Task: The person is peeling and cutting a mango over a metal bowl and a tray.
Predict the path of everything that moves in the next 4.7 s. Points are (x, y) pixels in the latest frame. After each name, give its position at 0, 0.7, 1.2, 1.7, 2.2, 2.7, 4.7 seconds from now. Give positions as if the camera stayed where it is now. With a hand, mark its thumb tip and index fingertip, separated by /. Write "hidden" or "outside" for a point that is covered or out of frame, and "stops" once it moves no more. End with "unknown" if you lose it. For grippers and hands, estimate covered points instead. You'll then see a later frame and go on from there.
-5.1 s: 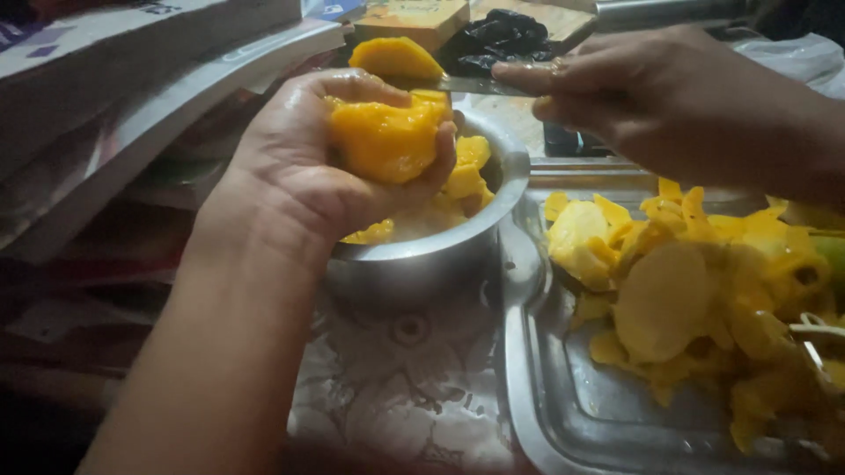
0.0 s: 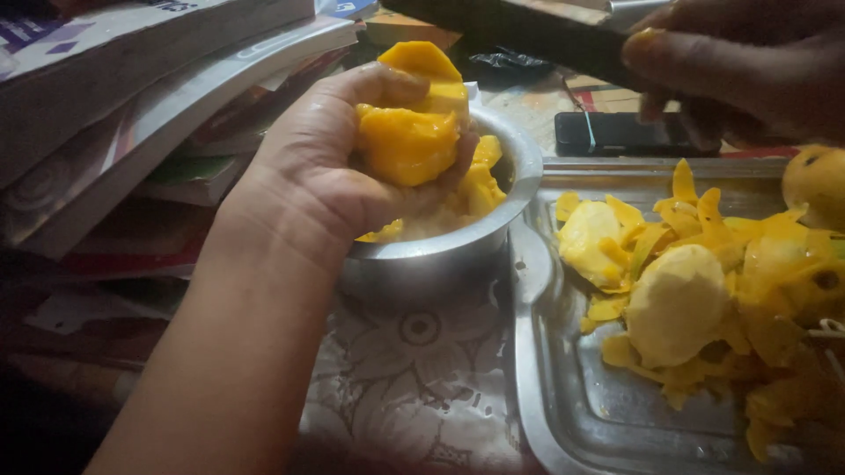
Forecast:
peeled mango: (409, 137) (419, 131) (405, 133) (389, 115) (400, 116) (411, 104) (416, 114)
kitchen knife: hidden (497, 88) (493, 105) (509, 58) (447, 70) (483, 49) (524, 43)
left hand: (414, 81)/(421, 83) (412, 72)/(457, 78) (415, 71)/(442, 82) (357, 63)/(409, 80) (362, 67)/(430, 57) (381, 25)/(440, 42) (398, 55)/(422, 59)

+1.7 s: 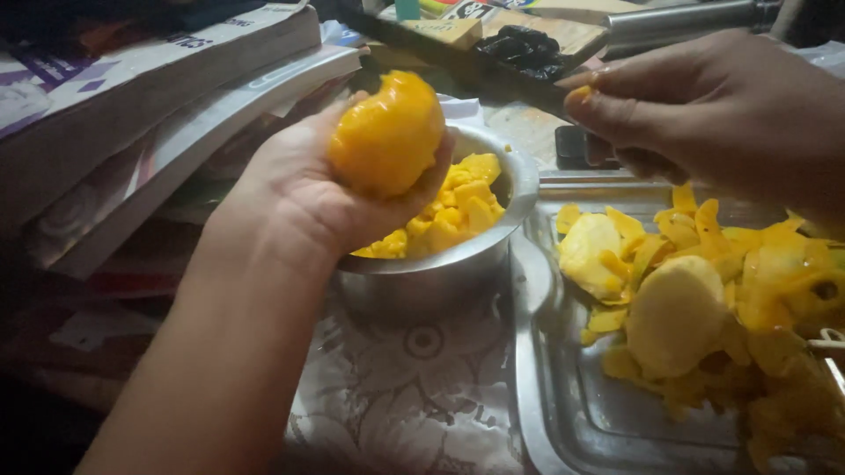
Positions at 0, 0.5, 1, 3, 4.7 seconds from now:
peeled mango: (388, 136) (399, 137) (408, 128) (412, 137) (411, 150)
kitchen knife: (502, 79) (441, 95) (475, 73) (515, 66) hidden
left hand: (356, 89)/(406, 103) (361, 93)/(426, 81) (375, 57)/(435, 66) (392, 83)/(417, 84) (372, 80)/(460, 105)
right hand: (581, 122)/(567, 140) (518, 141)/(509, 172) (516, 79)/(543, 138) (712, 86)/(745, 130) unknown

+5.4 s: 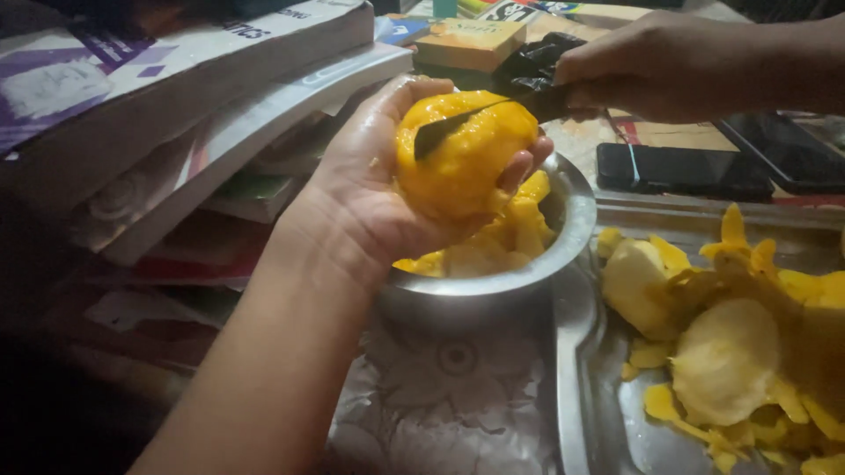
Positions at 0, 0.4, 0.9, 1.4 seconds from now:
kitchen knife: (526, 106) (558, 102) hidden hidden
left hand: (447, 82)/(521, 113) (441, 77)/(508, 105) (438, 78)/(498, 99) (439, 103)/(507, 103)
right hand: (581, 107)/(576, 106) (619, 99)/(613, 102) unknown

